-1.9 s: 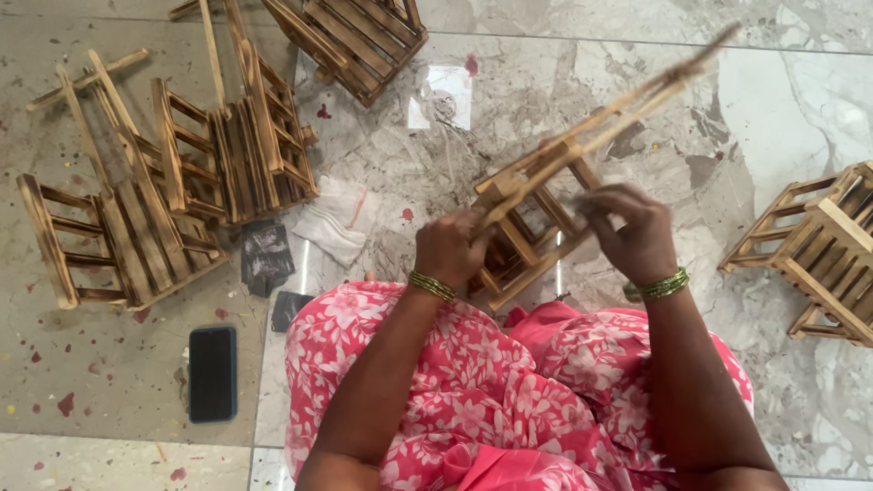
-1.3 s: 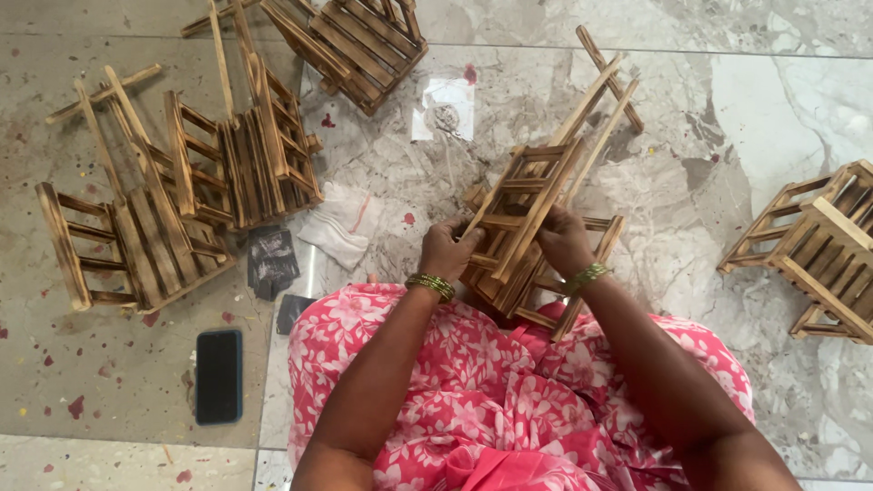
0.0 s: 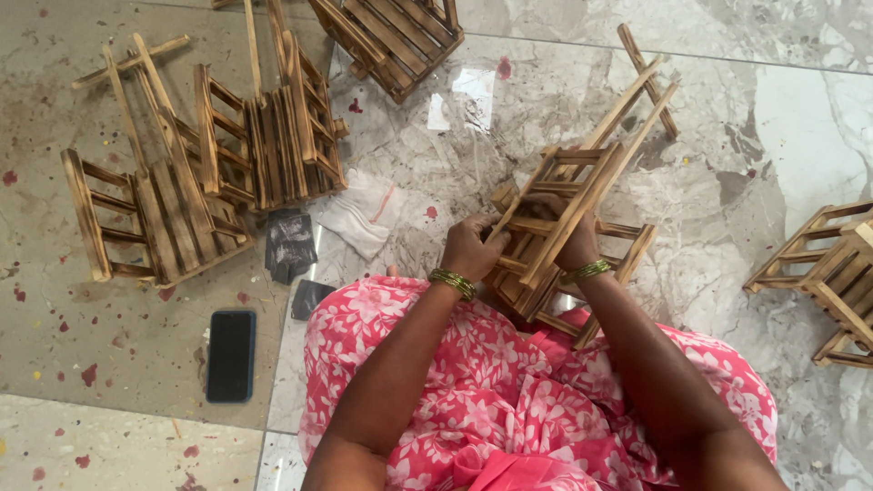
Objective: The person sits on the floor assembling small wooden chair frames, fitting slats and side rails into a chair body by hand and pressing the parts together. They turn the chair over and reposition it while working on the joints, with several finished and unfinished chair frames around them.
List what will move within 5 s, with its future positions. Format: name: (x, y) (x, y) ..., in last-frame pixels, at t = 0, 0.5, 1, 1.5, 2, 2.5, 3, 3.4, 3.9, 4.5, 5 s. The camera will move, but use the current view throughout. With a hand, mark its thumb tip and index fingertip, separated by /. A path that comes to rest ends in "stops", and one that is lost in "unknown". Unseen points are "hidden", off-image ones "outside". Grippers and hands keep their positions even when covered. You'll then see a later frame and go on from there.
right hand: (533, 215)/(527, 196) (526, 222)/(523, 203) (537, 212)/(536, 196) (525, 232)/(517, 215) (543, 220)/(534, 198) (535, 222)/(527, 197) (537, 225)/(536, 213) (546, 224)/(536, 203) (530, 232)/(522, 213) (533, 232)/(525, 215) (544, 224)/(532, 204)

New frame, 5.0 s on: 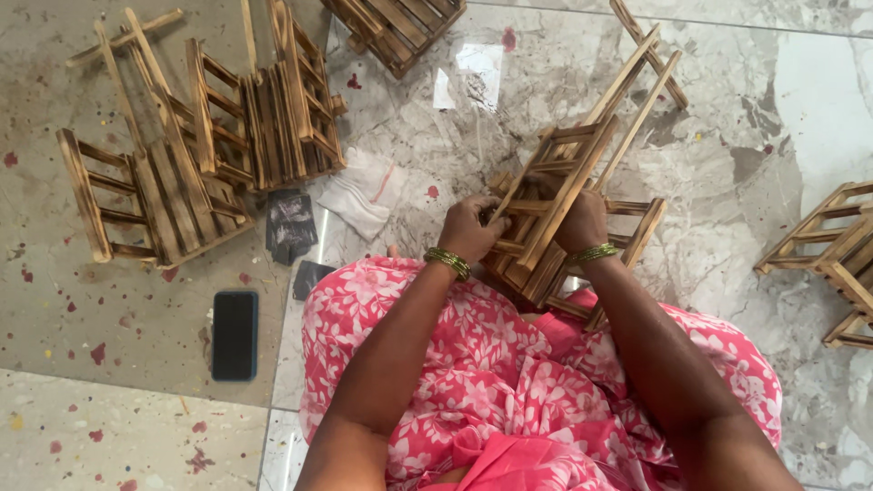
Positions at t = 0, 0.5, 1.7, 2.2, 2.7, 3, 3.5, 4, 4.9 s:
wooden slatted cart frame with long poles: (562, 221) (557, 221) (578, 207) (580, 211) (581, 211) (579, 215) (580, 210) stops
small dark folded sandpaper piece: hidden hidden (569, 167) (496, 183) (508, 199) (512, 207) (514, 211) (522, 205) (526, 219)
left hand: (507, 219)/(498, 200) (504, 222)/(497, 205) (515, 236)/(512, 223) (500, 189)/(493, 178) (523, 214)/(510, 199) (520, 216)/(512, 202) (523, 218)/(517, 207) (530, 210)/(519, 206) (530, 224)/(527, 217)
right hand: (549, 203)/(538, 183) (532, 214)/(527, 191) (578, 176)/(587, 156) (542, 202)/(571, 147) (537, 211)/(559, 162) (532, 219)/(555, 169) (531, 223)/(539, 174) (567, 246)/(575, 220) (555, 237)/(559, 217)

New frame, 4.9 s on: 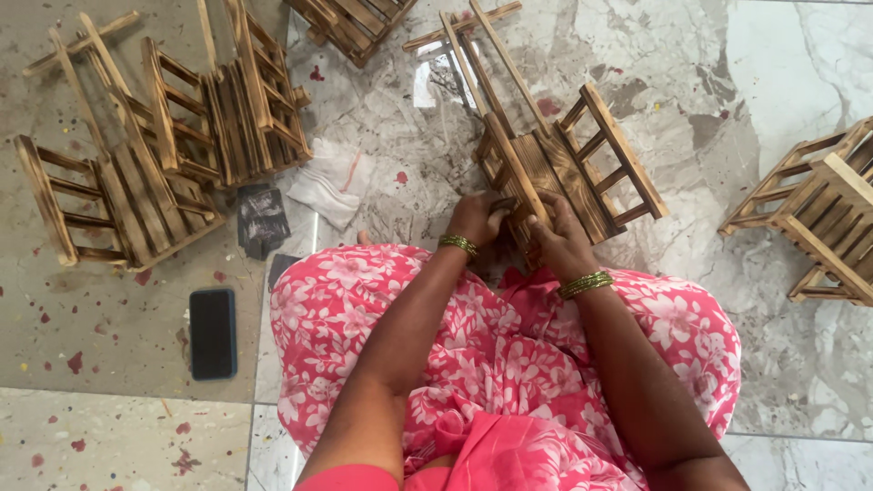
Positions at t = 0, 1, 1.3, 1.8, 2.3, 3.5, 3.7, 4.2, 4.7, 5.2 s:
small dark folded sandpaper piece: (502, 203) (499, 196) (500, 197) (501, 198) (476, 177) (517, 217) (521, 238) (517, 230) hidden hidden
left hand: (506, 207)/(503, 201) (499, 204)/(501, 195) (488, 203)/(497, 188) (496, 208)/(501, 191) (487, 192)/(479, 177) (515, 222)/(516, 215) (519, 240)/(521, 228) (508, 238)/(515, 216) (505, 231)/(515, 206) (501, 225)/(507, 206)
right hand: (529, 217)/(532, 197) (529, 220)/(531, 199) (528, 221)/(531, 201) (528, 223)/(532, 204) (530, 211)/(532, 193) (624, 164)/(637, 135) (619, 160)/(631, 129) stops

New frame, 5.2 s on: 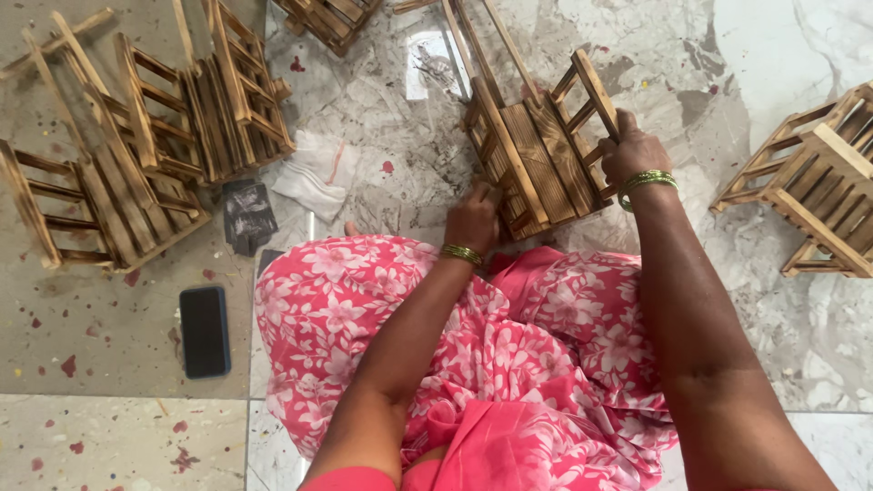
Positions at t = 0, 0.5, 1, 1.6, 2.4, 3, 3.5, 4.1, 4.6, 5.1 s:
left hand: (493, 212)/(498, 193) (498, 214)/(501, 199) (498, 213)/(508, 194) (502, 220)/(512, 205) (500, 216)/(503, 203) (511, 232)/(517, 220) (511, 229)/(518, 212) (504, 211)/(506, 197) (499, 214)/(506, 201) (501, 218)/(505, 204)

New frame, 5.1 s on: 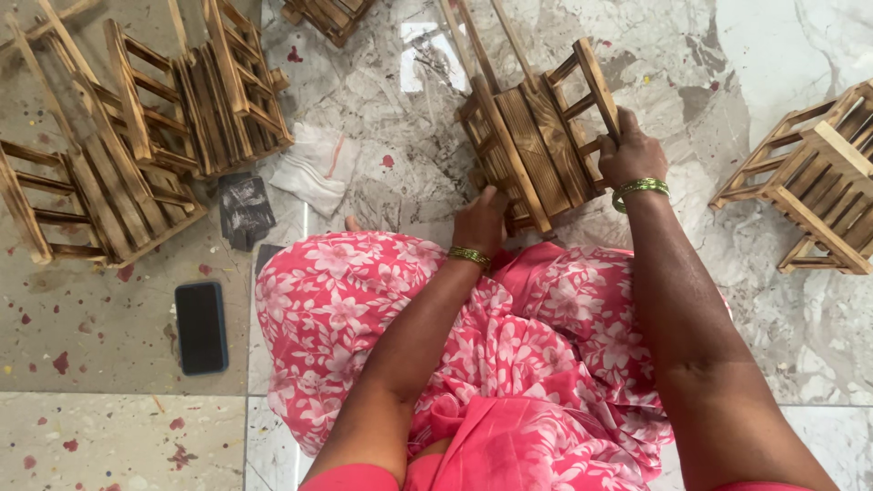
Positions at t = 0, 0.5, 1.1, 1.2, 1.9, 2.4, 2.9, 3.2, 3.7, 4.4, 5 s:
small dark folded sandpaper piece: hidden hidden hidden hidden hidden (500, 178) hidden hidden hidden (466, 161) (460, 161)
left hand: (500, 213)/(503, 199) (491, 234)/(490, 225) (502, 226)/(507, 215) (484, 231)/(486, 218) (463, 212)/(464, 208) (496, 188)/(500, 170) (444, 191)/(449, 185) (480, 171)/(488, 165) (456, 181)/(454, 175) (468, 177)/(470, 157) (462, 168)/(460, 157)

